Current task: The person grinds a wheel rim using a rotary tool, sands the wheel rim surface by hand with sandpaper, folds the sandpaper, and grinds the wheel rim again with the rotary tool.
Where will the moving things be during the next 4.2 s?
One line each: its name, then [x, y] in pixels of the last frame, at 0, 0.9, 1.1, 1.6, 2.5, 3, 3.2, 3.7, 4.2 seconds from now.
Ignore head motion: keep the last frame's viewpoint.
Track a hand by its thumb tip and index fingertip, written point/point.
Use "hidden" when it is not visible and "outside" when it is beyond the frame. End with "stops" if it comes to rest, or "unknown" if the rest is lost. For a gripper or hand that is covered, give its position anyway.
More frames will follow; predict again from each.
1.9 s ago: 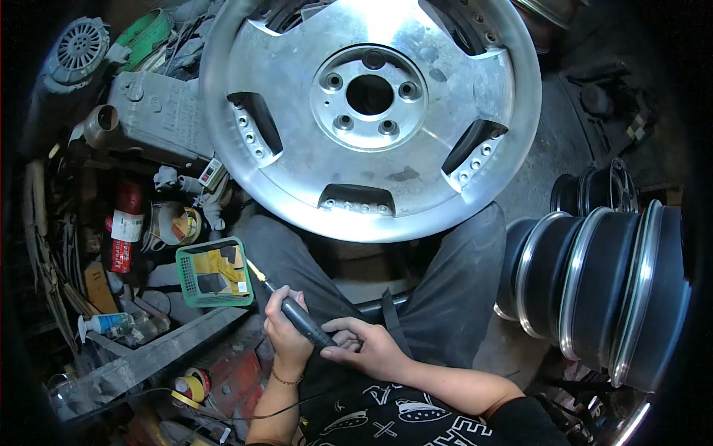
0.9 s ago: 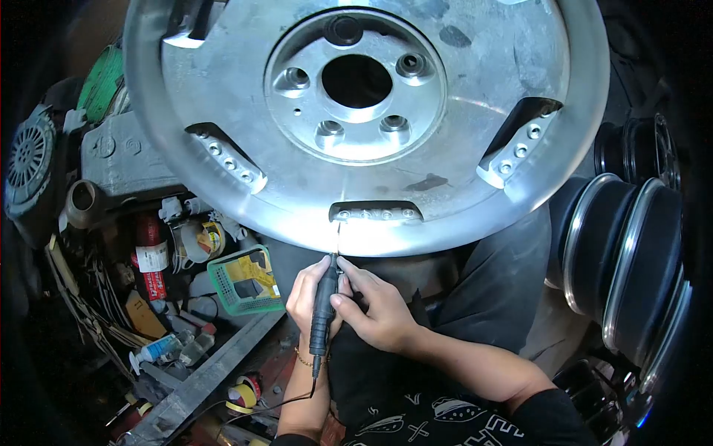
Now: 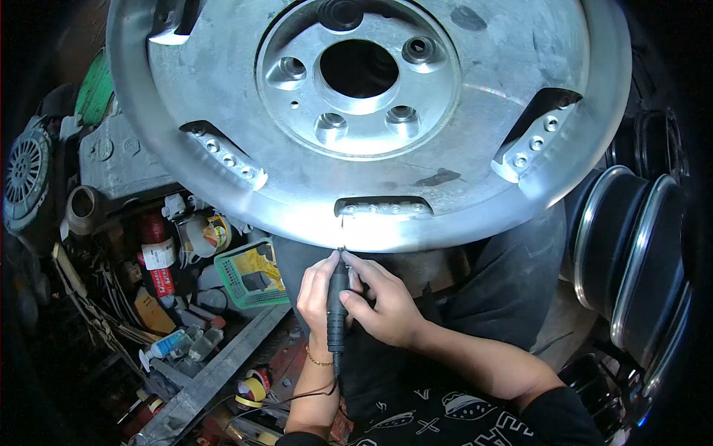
left hand: [350, 276]/[336, 254] [356, 276]/[336, 253] [353, 276]/[333, 254] [348, 272]/[335, 255] [355, 276]/[335, 253] [361, 277]/[340, 253] [364, 279]/[342, 253] stops
right hand: [346, 297]/[347, 252] [349, 296]/[348, 252] [344, 296]/[346, 252] [346, 296]/[347, 251] [349, 292]/[348, 251] [353, 294]/[352, 252] [355, 293]/[356, 252] [356, 293]/[357, 251] [358, 288]/[356, 248]

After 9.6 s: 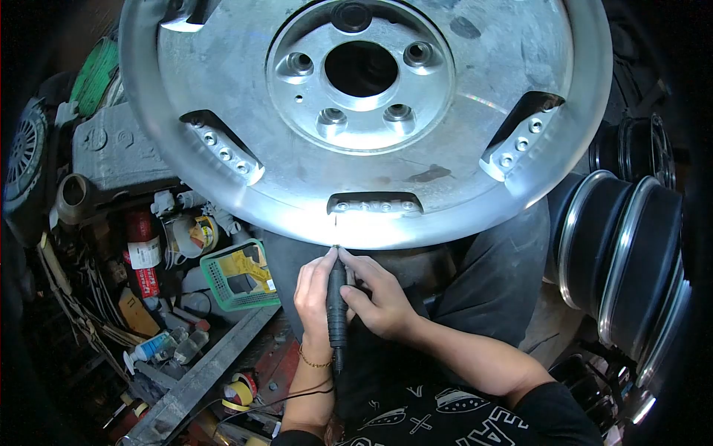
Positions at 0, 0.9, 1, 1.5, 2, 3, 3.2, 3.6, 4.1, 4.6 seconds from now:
black corded rotary tool: [336, 300] [340, 296] [342, 297] [340, 317] [319, 345] [343, 345] [319, 365] [314, 380] [316, 345] [315, 343]
left hand: [361, 283]/[334, 250] [355, 281]/[333, 247] [358, 283]/[336, 248] [351, 290]/[328, 266] [318, 321]/[301, 328] [345, 352]/[341, 349] [327, 373]/[324, 369] [261, 349]/[262, 339] [99, 240]/[99, 240] [92, 229]/[91, 224]
right hand: [345, 290]/[341, 248] [345, 288]/[343, 249] [347, 290]/[347, 252] [363, 305]/[358, 277] [346, 380]/[354, 360] [325, 335]/[321, 317] [305, 359]/[307, 346] [296, 367]/[299, 353] [303, 323]/[301, 314] [306, 321]/[306, 312]

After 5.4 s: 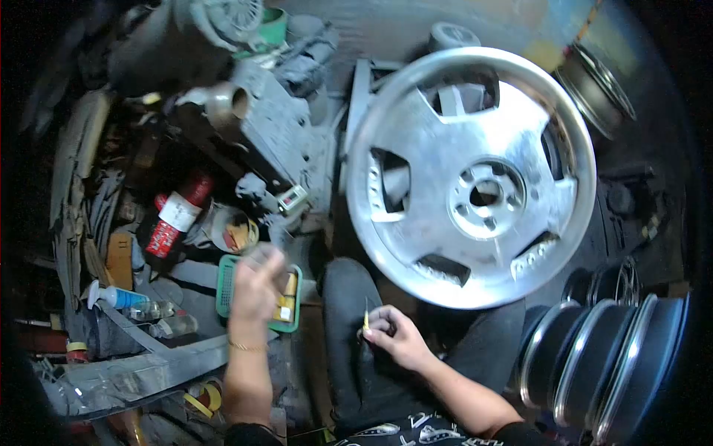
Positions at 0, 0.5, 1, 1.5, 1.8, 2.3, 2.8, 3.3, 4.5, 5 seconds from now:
black corded rotary tool: [365, 352] [370, 370] [406, 353] [392, 351] hidden hidden hidden hidden hidden hidden
flat dark abrasive strip: [278, 248] [376, 344] [423, 332] [464, 318] [486, 252] [481, 209] [494, 118] [483, 120] [480, 118] [477, 121]
left hand: [274, 254]/[274, 249] [369, 341]/[372, 336] [412, 344]/[409, 331] [406, 312]/[407, 310] [449, 247]/[446, 246] [451, 191]/[447, 185] [466, 121]/[462, 116] stops
right hand: [364, 332]/[366, 322] [382, 348]/[374, 342] [453, 336]/[453, 323] [460, 335]/[456, 328] [485, 270]/[486, 266] [481, 231]/[487, 223] [496, 137]/[501, 126] [484, 134]/[491, 130] [484, 134]/[491, 133] [477, 127]/[483, 126]

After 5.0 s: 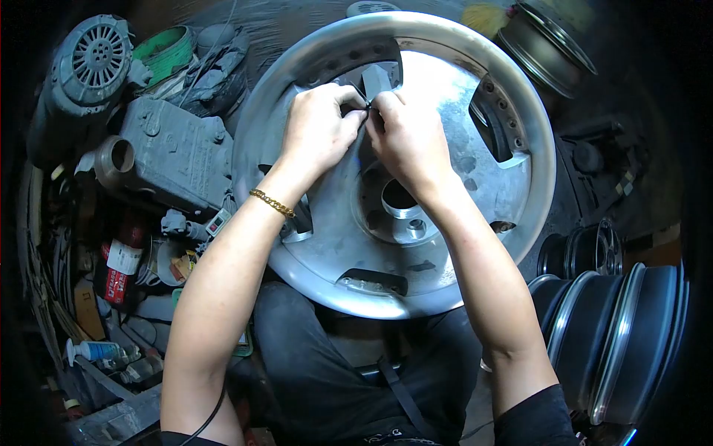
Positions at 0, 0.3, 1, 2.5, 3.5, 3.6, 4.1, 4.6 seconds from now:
black corded rotary tool: hidden hidden hidden [322, 320] [318, 373] [319, 374] hidden hidden
flat dark abrasive strip: [369, 108] [369, 108] [372, 110] [355, 312] [333, 361] [333, 361] [329, 360] [334, 363]
left hand: [361, 114]/[357, 103] [359, 113]/[357, 102] [360, 113]/[357, 105] [340, 313]/[333, 307] [324, 367]/[323, 365] stops
right hand: [369, 116]/[380, 112] [365, 114]/[377, 112] [376, 119]/[384, 113] [356, 316]/[362, 310] [342, 374]/[344, 368] stops

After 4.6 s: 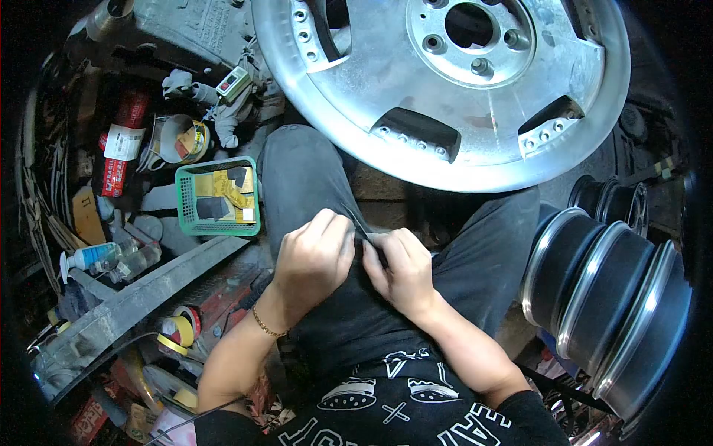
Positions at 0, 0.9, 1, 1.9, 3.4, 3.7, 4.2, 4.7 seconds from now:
black corded rotary tool: hidden hidden hidden hidden [325, 261] [333, 256] [336, 240] [376, 218]
flat dark abrasive strip: [361, 232] [361, 229] [362, 233] [378, 212] [78, 121] [74, 99] [88, 94] hidden
left hand: [345, 234]/[344, 230] [347, 235]/[343, 230] [349, 235]/[345, 230] [329, 225]/[333, 229] [71, 136]/[75, 136] [69, 108]/[72, 110] [81, 101]/[85, 103] [267, 296]/[260, 301]
right hand: [367, 247]/[371, 239] [366, 247]/[370, 240] [367, 249]/[372, 240] [374, 239]/[383, 227] [337, 234]/[319, 234] [339, 229]/[325, 212] [331, 225]/[338, 173] [386, 190]/[365, 168]

